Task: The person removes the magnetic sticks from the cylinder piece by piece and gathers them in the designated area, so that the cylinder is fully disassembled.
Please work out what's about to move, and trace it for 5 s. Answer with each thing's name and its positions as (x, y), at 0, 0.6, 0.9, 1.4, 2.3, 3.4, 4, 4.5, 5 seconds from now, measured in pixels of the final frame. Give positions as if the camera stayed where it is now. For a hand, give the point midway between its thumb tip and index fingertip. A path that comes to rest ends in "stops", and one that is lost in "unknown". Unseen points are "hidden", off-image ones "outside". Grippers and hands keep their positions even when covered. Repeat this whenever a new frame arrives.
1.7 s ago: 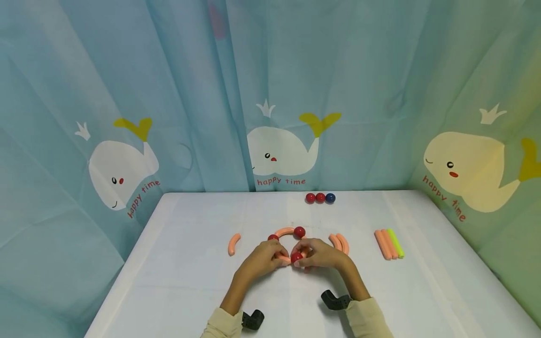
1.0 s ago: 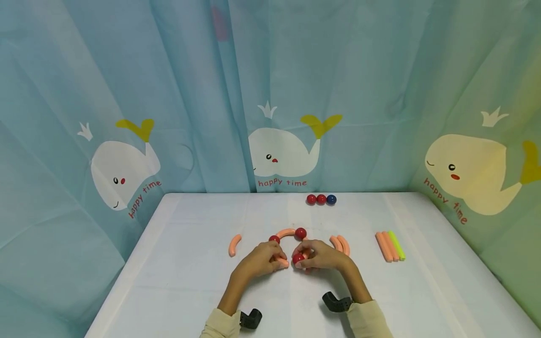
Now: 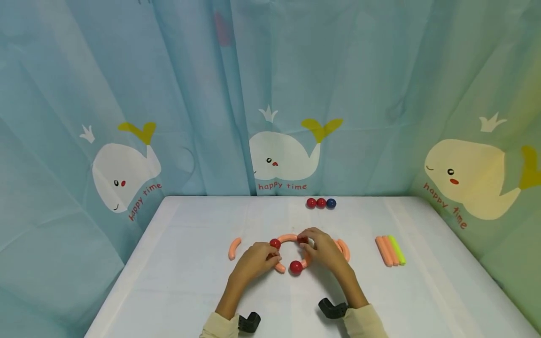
curved pink magnetic stick: (277, 266) (274, 253) (276, 254) (276, 255) (276, 255) (240, 232) (221, 242) (223, 245) (227, 247)
red magnetic ball: (275, 244) (287, 249) (291, 253) stops
curved pink magnetic stick: (288, 238) (303, 254) (306, 260) hidden hidden hidden hidden hidden hidden
red magnetic ball: (303, 240) (312, 270) (311, 278) stops
curved pink magnetic stick: (308, 259) (299, 285) (295, 290) stops
red magnetic ball: (296, 268) (281, 278) stops
left hand: (289, 260) (288, 258) (286, 254) (289, 256) (289, 255) (253, 233) (232, 242) (233, 240) (238, 240)
right hand: (310, 242) (319, 258) (319, 261) (302, 252) stops

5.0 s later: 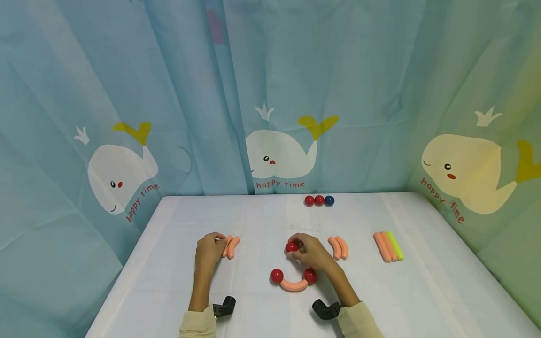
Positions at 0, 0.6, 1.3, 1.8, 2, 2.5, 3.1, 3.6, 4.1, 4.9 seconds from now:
red magnetic ball: (291, 248) (291, 247) (291, 248) (291, 249) (291, 249) (284, 251) (283, 253) (279, 252) (276, 249) (280, 239)
curved pink magnetic stick: (293, 286) (293, 286) (293, 286) (293, 286) (293, 286) (302, 286) (304, 289) (307, 290) stops
red magnetic ball: (276, 276) (276, 276) (276, 276) (276, 276) (276, 276) (284, 283) (285, 288) (286, 289) stops
left hand: (236, 240) (236, 239) (236, 235) (264, 234) (274, 242) (289, 250) (295, 255) (291, 253) (289, 250) (293, 240)
right hand: (299, 249) (299, 250) (300, 249) (311, 255) (311, 256) (303, 251) (302, 254) stops

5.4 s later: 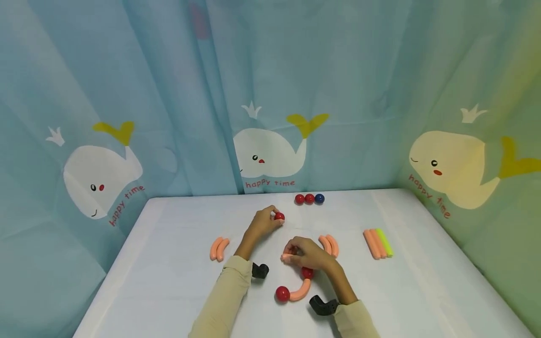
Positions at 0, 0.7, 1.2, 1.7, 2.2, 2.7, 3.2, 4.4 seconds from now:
red magnetic ball: (279, 218) (286, 202) (289, 200) stops
left hand: (291, 219) (298, 202) stops

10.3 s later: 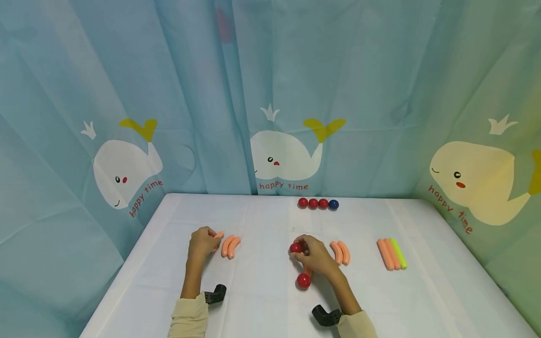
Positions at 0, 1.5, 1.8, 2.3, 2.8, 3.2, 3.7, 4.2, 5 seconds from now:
red magnetic ball: (296, 249) (295, 249) (295, 249) (295, 249) (295, 250) (293, 250) (287, 252) stops
curved pink magnetic stick: (307, 269) (307, 270) (307, 269) (307, 270) (307, 265) (307, 265) (300, 256) stops
red magnetic ball: (303, 281) (303, 281) (303, 280) (303, 281) (303, 281) (306, 280) (312, 275) stops
left hand: (229, 238) (231, 238) (231, 237) (233, 231) (263, 231) (285, 245) (298, 251) stops
right hand: (304, 250) (304, 250) (303, 250) (303, 251) (310, 258) (312, 260) (306, 256) stops

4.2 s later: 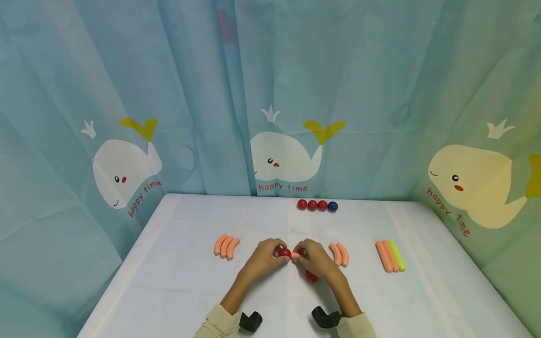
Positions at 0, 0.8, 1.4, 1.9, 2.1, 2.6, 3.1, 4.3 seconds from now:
red magnetic ball: (285, 253) (284, 254) (279, 250) (279, 250) (278, 247) (277, 239) (284, 219) (292, 203)
left hand: (298, 253) (297, 254) (291, 251) (291, 250) (291, 247) (290, 240) (296, 218) (303, 202)

